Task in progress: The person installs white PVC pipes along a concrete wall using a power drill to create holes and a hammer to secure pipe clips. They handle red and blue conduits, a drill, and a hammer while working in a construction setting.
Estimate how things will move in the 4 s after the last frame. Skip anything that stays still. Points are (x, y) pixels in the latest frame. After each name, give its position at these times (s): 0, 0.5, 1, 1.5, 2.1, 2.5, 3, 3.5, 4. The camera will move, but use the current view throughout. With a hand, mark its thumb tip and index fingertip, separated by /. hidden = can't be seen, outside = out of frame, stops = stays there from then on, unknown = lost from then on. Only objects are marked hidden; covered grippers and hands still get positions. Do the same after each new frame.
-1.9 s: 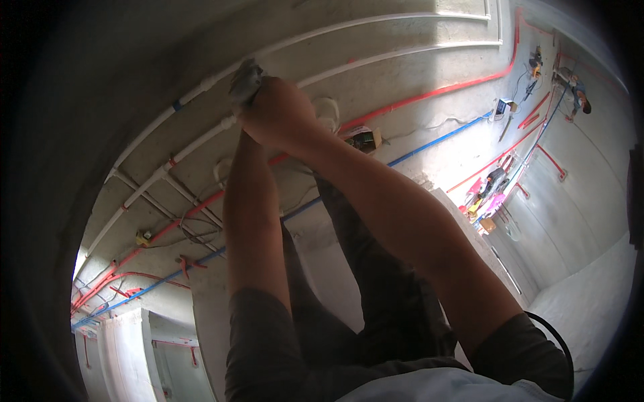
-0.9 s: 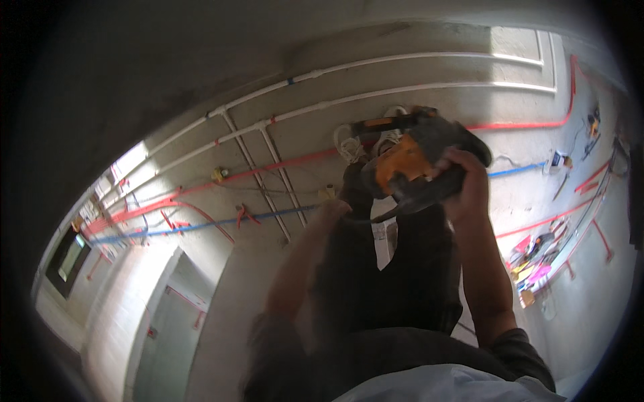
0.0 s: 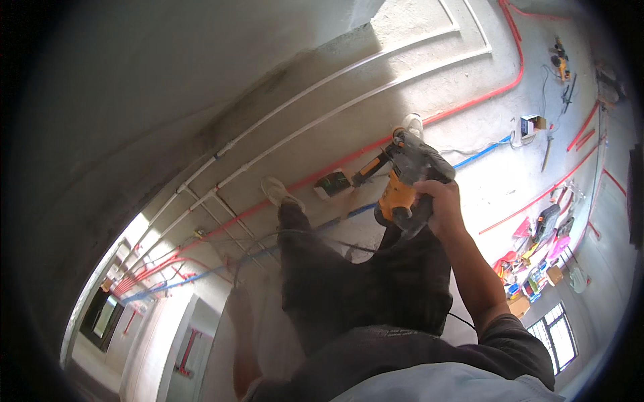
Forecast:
orange and grey rotary hammer drill: (411, 179) (480, 127) (428, 94) (396, 95) (410, 84) (405, 90) (408, 91) (413, 93) (424, 91)
dark grey drill power cord: (307, 236) (371, 215) (362, 196) hidden hidden hidden hidden hidden hidden
left hand: (239, 286)/(241, 296) (345, 294)/(340, 306) (363, 203)/(352, 192) (370, 86)/(382, 87) (412, 107)/(404, 102) (424, 114)/(411, 104) (433, 122)/(416, 104) (438, 123)/(426, 110) (448, 121)/(430, 102)
right hand: (420, 185)/(423, 181) (479, 138)/(479, 130) (437, 111)/(435, 103) (406, 108)/(405, 94) (414, 96)/(416, 88) (425, 67)/(421, 75) (425, 39)/(426, 45) (425, 36)/(423, 42) (430, 39)/(428, 44)

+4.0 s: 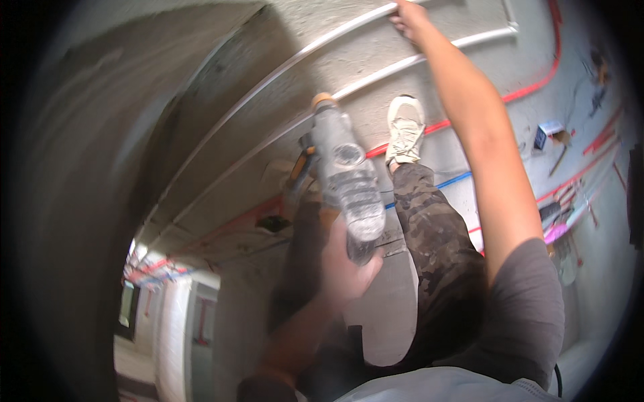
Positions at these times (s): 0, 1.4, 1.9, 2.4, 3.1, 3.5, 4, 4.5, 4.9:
orange and grey rotary hammer drill: (345, 176) (276, 195) (273, 178) (273, 175) (277, 154) (273, 141) (265, 141) (276, 129) (268, 136)
left hand: (379, 249)/(352, 211) (243, 155)/(270, 145) (244, 140)/(274, 130) (245, 136)/(275, 131) (260, 130)/(281, 118) (270, 118)/(282, 115) (250, 120)/(284, 114) (277, 110)/(285, 107) (256, 120)/(283, 112)
right hand: (388, 2)/(385, 10) (265, 263)/(267, 239) (257, 241)/(262, 222) (258, 234)/(263, 218) (247, 218)/(254, 201) (230, 209)/(241, 194) (225, 197)/(235, 181) (227, 193)/(238, 179) (230, 192)/(239, 182)

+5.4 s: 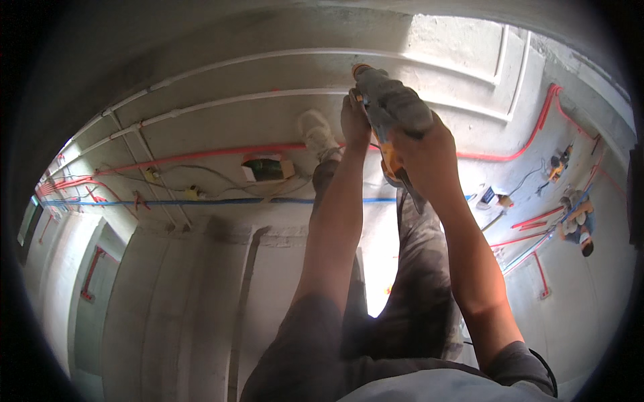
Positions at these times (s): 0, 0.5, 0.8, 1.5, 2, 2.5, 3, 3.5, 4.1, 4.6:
orange and grey rotary hammer drill: (392, 113) (373, 159) (371, 153) (366, 145) (366, 135) (375, 129) (364, 130) (364, 127) (354, 132) (372, 184)
left hand: (360, 94)/(363, 92) (350, 142)/(362, 141) (345, 137)/(358, 133) (352, 130)/(365, 129) (351, 124)/(362, 121) (357, 117)/(367, 114) (348, 121)/(359, 116) (348, 116)/(358, 113) (330, 119)/(340, 116) (348, 159)/(354, 154)
right hand: (394, 130)/(402, 124) (377, 197)/(387, 183) (373, 190)/(383, 176) (365, 175)/(377, 164) (367, 161)/(375, 149) (377, 148)/(383, 144) (363, 157)/(371, 149) (362, 152)/(373, 144) (356, 151)/(365, 145) (402, 237)/(408, 214)

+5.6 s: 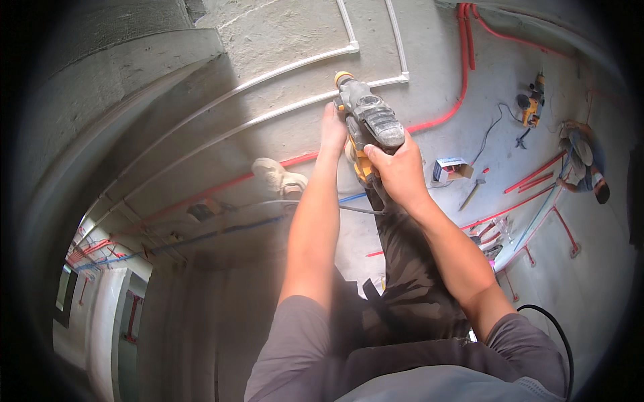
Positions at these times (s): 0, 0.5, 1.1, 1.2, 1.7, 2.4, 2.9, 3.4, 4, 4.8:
orange and grey rotary hammer drill: (368, 123) (369, 103) (367, 103) (367, 101) (365, 90) (355, 82) (356, 80) (356, 79) (394, 129) (417, 136)
dark grey drill power cord: (327, 205) (349, 182) (350, 177) (351, 175) (362, 177) (359, 169) (358, 164) (355, 162) (298, 202) (378, 201)
left hand: (342, 101)/(346, 104) (344, 88)/(345, 91) (344, 90)/(345, 89) (343, 89)/(344, 89) (346, 83)/(347, 83) (346, 79)/(347, 77) (345, 77)/(346, 77) (343, 78)/(346, 76) (358, 114)/(360, 112) (388, 110)/(384, 113)
right hand: (367, 148)/(374, 134) (371, 127)/(378, 119) (367, 123)/(374, 112) (366, 122)/(373, 111) (364, 106)/(367, 95) (348, 90)/(352, 87) (350, 93)/(350, 85) (350, 92)/(352, 84) (404, 154)/(406, 148) (432, 149)/(433, 147)

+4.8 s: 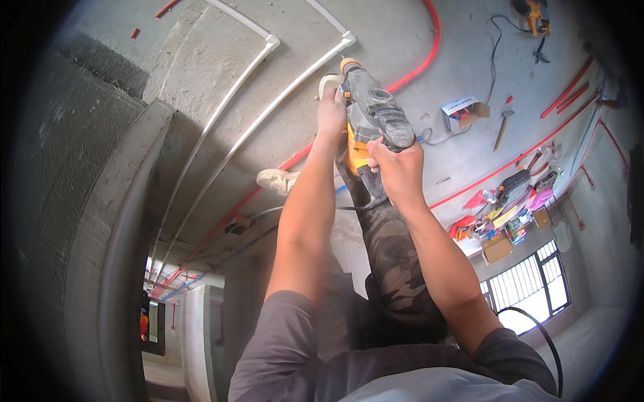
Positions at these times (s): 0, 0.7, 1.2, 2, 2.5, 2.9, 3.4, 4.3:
orange and grey rotary hammer drill: (372, 116) (368, 116) (367, 117) (361, 108) (359, 101) (359, 96) (359, 94) (352, 97)
dark grey drill power cord: (342, 208) (275, 204) (273, 206) (275, 203) (269, 207) (270, 210) (271, 205) (265, 196)
left hand: (340, 90)/(342, 92) (340, 91)/(339, 93) (336, 93)/(336, 96) (333, 89)/(336, 90) (332, 86)/(337, 86) (333, 84)/(336, 84) (331, 85)/(334, 83) (332, 78)/(334, 80)
right hand: (372, 142)/(376, 137) (371, 141)/(375, 131) (366, 147)/(373, 132) (356, 130)/(361, 125) (347, 117)/(356, 115) (348, 113)/(356, 112) stops

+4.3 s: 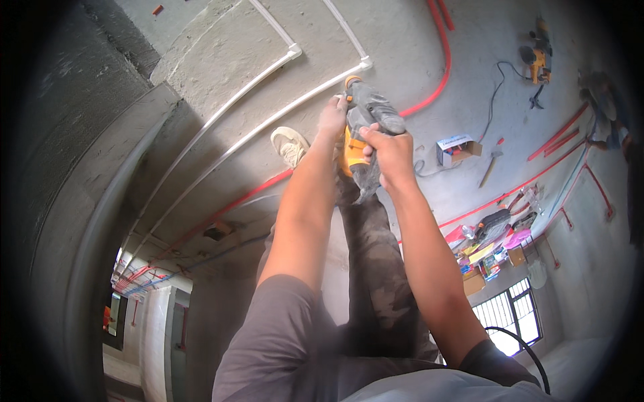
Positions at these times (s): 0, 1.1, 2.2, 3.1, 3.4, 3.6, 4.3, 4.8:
orange and grey rotary hammer drill: (367, 119) (361, 6) (384, 40) (312, 137) (246, 240) (254, 264) (380, 167) (256, 212)
dark grey drill power cord: (264, 198) (218, 156) (230, 153) (260, 208) (295, 217) (298, 230) (215, 291) (180, 324)
left hand: (348, 98)/(348, 101) (331, 5)/(328, 8) (355, 37)/(354, 42) (295, 125)/(294, 120) (298, 218)/(275, 215) (292, 231)/(276, 222) (200, 307)/(195, 303) (173, 339)/(170, 332)
right hand: (369, 131)/(374, 130) outside (384, 38)/(391, 29) (291, 194)/(295, 171) (259, 258)/(265, 238) (254, 275)/(260, 252) (424, 139)/(428, 142) (235, 201)/(241, 198)

